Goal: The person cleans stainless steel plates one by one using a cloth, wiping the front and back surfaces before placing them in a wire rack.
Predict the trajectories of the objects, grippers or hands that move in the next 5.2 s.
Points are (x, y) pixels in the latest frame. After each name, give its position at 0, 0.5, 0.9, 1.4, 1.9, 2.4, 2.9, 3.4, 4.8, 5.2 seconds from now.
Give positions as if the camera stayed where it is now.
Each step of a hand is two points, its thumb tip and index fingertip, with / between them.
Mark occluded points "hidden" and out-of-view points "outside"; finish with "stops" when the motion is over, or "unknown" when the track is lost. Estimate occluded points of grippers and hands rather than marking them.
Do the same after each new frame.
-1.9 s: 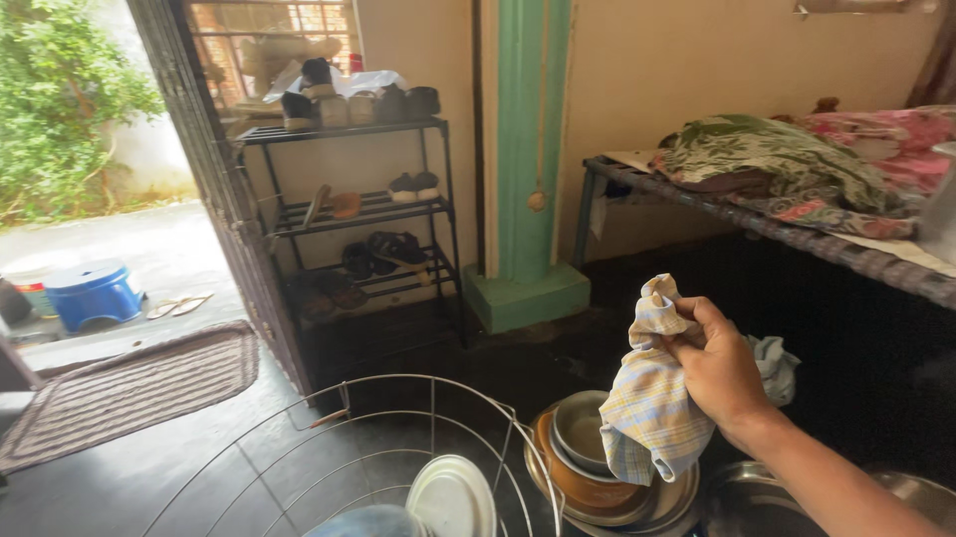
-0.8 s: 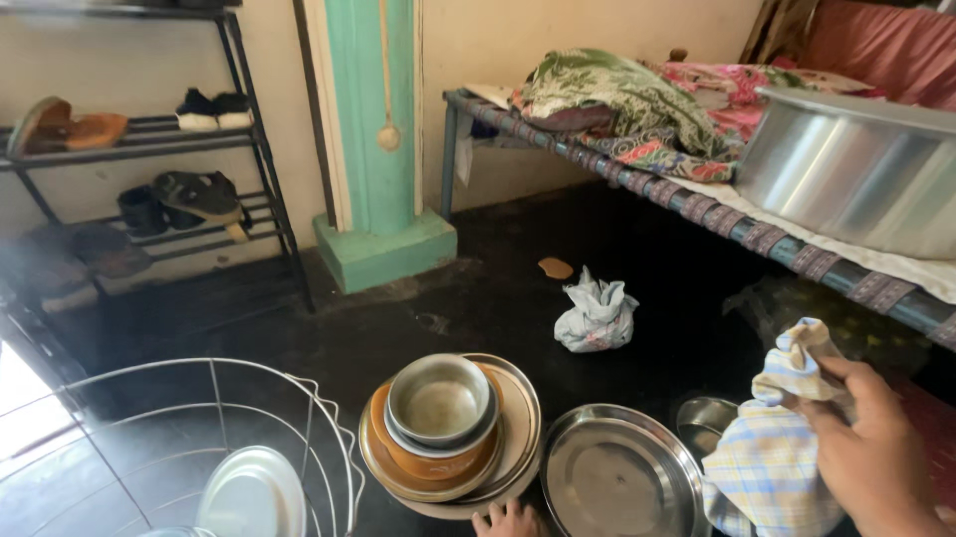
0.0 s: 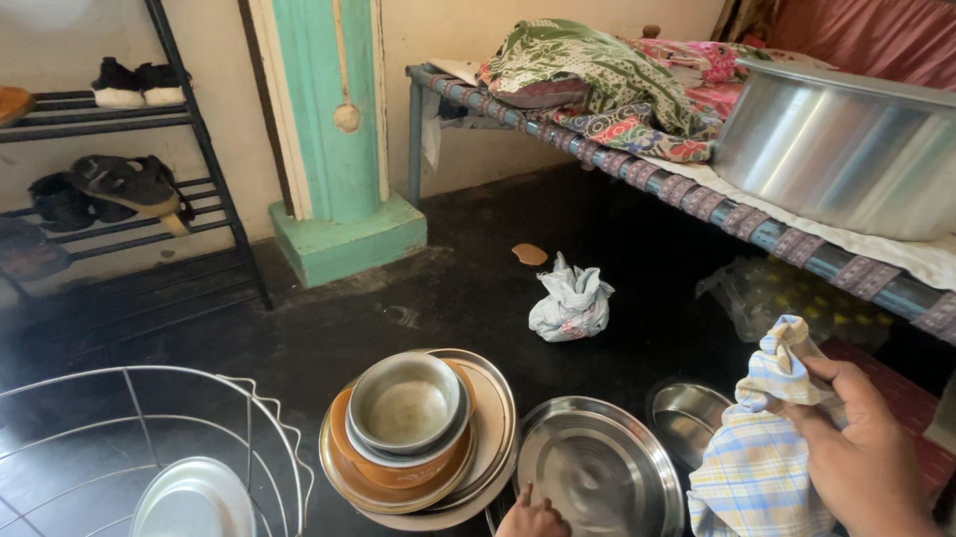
checked yellow and blue cloth: (756, 445) (774, 445) (834, 409) (668, 364) (295, 311) (430, 312) (319, 326) (340, 346) (380, 337) (378, 323)
deep stainless steel plate: (597, 474) (610, 477) (711, 485) (517, 426) (291, 427) (172, 400) (24, 404) (14, 423) (50, 388) (97, 418)
left hand: (557, 529)/(549, 526) (569, 527)/(565, 521) (645, 408)/(639, 396) (384, 284)/(425, 322) (163, 297)/(260, 311) (202, 290)/(285, 333) (271, 327)/(276, 325) (227, 313)/(240, 333) (137, 310)/(247, 333) (204, 298)/(284, 347)
right hand: (784, 402)/(793, 365) (801, 400)/(814, 363) (888, 349)/(912, 303) (699, 308)/(696, 257) (255, 467)/(293, 324) (383, 310)/(435, 277) (329, 334)/(366, 255) (337, 369)/(396, 294) (382, 315)/(424, 262) (348, 283)/(386, 237)

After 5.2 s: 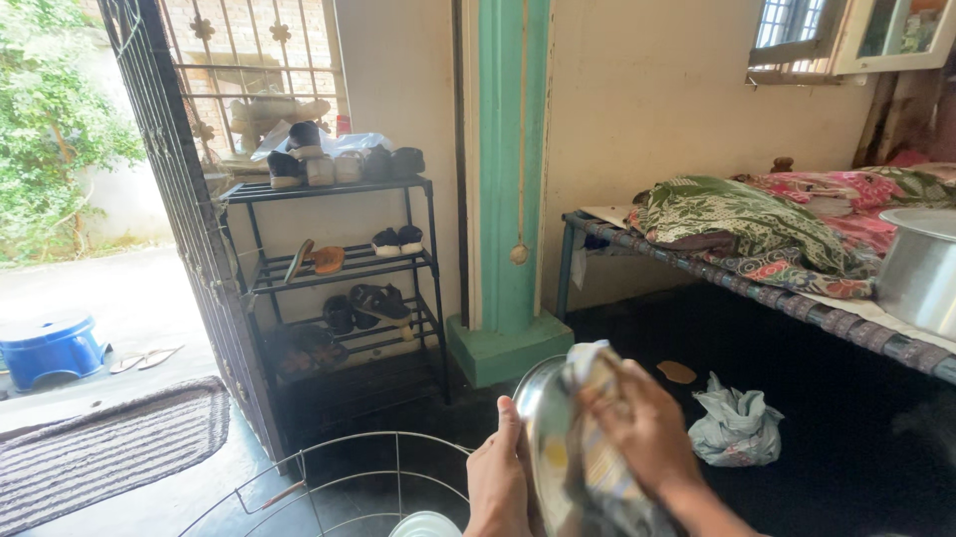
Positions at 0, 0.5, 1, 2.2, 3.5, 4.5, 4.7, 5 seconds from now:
checked yellow and blue cloth: (602, 425) (525, 438) (584, 453) (695, 432) (629, 467) (610, 480) (655, 455) (671, 466)
deep stainless steel plate: (565, 455) (565, 437) (535, 424) (579, 444) (566, 475) (548, 472) (564, 470) (573, 462)
left hand: (501, 397)/(533, 434) (461, 394)/(504, 415) (443, 388)/(487, 409) (475, 372)/(494, 440) (508, 383)/(532, 459) (503, 382)/(518, 458) (490, 387)/(504, 464) (503, 389)/(505, 458)
right hand: (588, 397)/(601, 365) (523, 459)/(535, 398) (575, 428)/(593, 408) (620, 337)/(615, 366) (562, 354)/(578, 390) (545, 363)/(558, 382) (605, 357)/(608, 390) (622, 354)/(624, 386)

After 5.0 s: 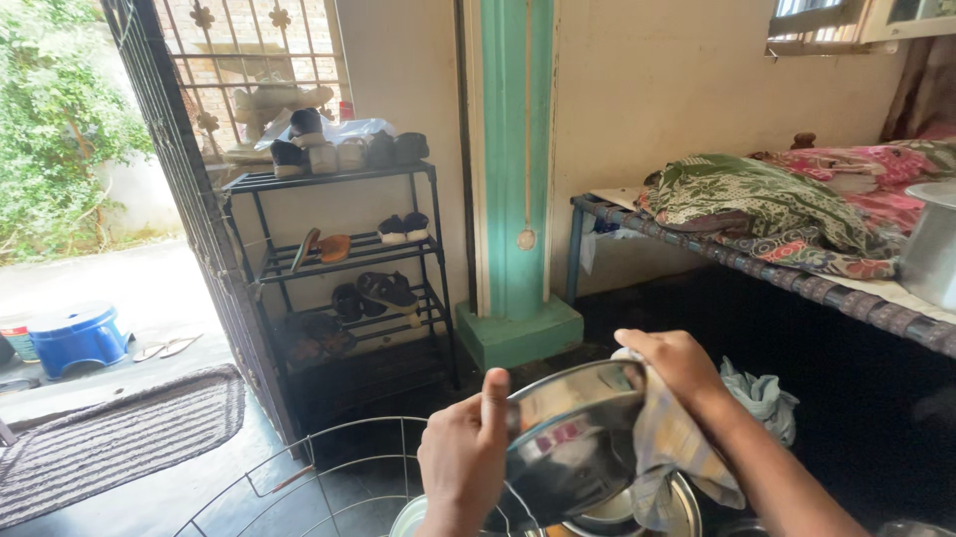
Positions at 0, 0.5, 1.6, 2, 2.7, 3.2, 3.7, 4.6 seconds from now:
checked yellow and blue cloth: (672, 447) (653, 436) (699, 446) (620, 462) (557, 419) (561, 412) (487, 402) (519, 418)
deep stainless steel plate: (571, 445) (572, 451) (584, 436) (563, 462) (520, 412) (517, 421) (521, 394) (484, 378)
left hand: (497, 372)/(502, 441) (506, 357)/(528, 441) (476, 353)/(507, 435) (534, 362)/(545, 436) (469, 359)/(505, 386) (424, 368)/(462, 379) (420, 369)/(459, 375) (389, 363)/(436, 368)
right hand: (622, 335)/(625, 368) (591, 335)/(597, 362) (652, 326)/(640, 349) (544, 349)/(566, 375) (546, 343)/(553, 328) (527, 368)/(534, 328) (470, 428)/(473, 368) (499, 406)/(520, 359)

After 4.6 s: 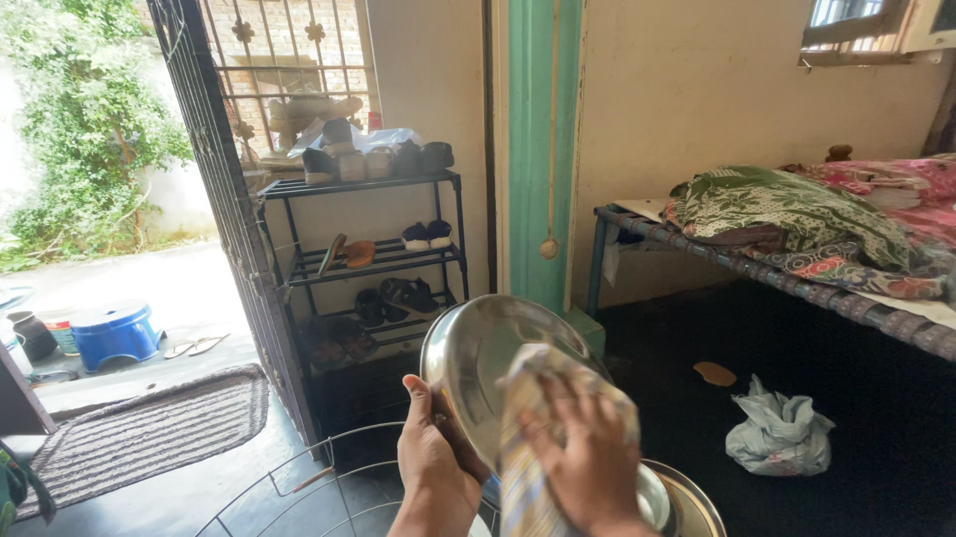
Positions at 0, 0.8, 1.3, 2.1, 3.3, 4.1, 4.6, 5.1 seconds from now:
checked yellow and blue cloth: (545, 433) (644, 496) (713, 471) (709, 461) (699, 455) (692, 508) (650, 501) (705, 449)
deep stainless steel plate: (511, 391) (569, 500) (595, 461) (591, 460) (601, 485) outside (552, 530) (575, 482)
left hand: (417, 373)/(463, 379) (532, 381)/(545, 468) (519, 369)/(529, 453) (509, 363)/(509, 438) (591, 415)/(544, 469) (683, 479)/(617, 477) (545, 381)/(532, 421) (506, 363)/(502, 411)
right hand: (526, 420)/(547, 372) (582, 383)/(589, 400) (664, 359)/(653, 377) (663, 379)/(651, 422) (665, 333)/(657, 377) (593, 367)/(604, 383) (604, 475)/(575, 446) (660, 403)/(634, 394)

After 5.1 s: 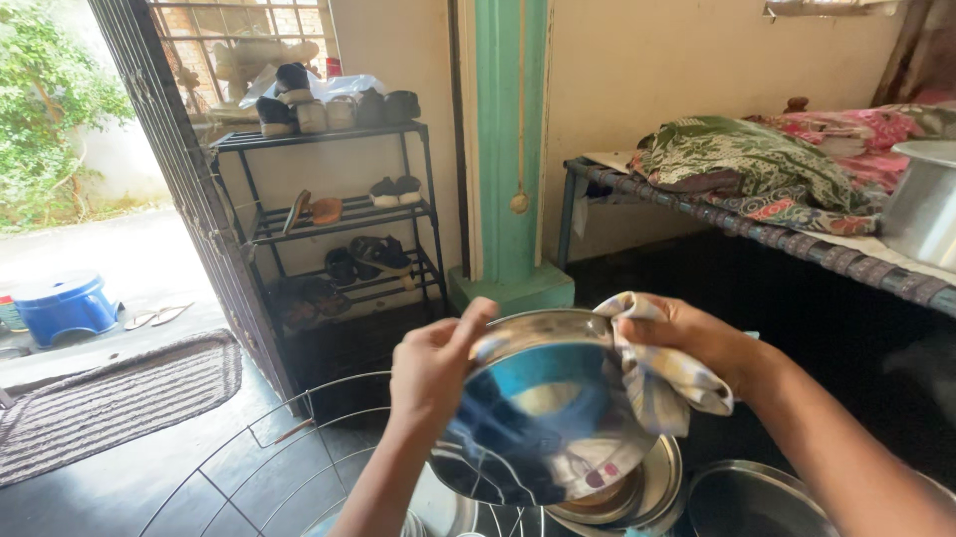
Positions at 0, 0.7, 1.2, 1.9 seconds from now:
checked yellow and blue cloth: (662, 373) (660, 319) (540, 430) (463, 497)
deep stainless steel plate: (541, 410) (613, 414) (527, 512) (523, 496)
left hand: (472, 301)/(470, 349) (519, 312)/(550, 344) (419, 473)/(457, 469) (405, 478)/(441, 471)
right hand: (621, 332)/(597, 327) (657, 285)/(684, 277) (508, 430)/(500, 404) (436, 504)/(430, 466)

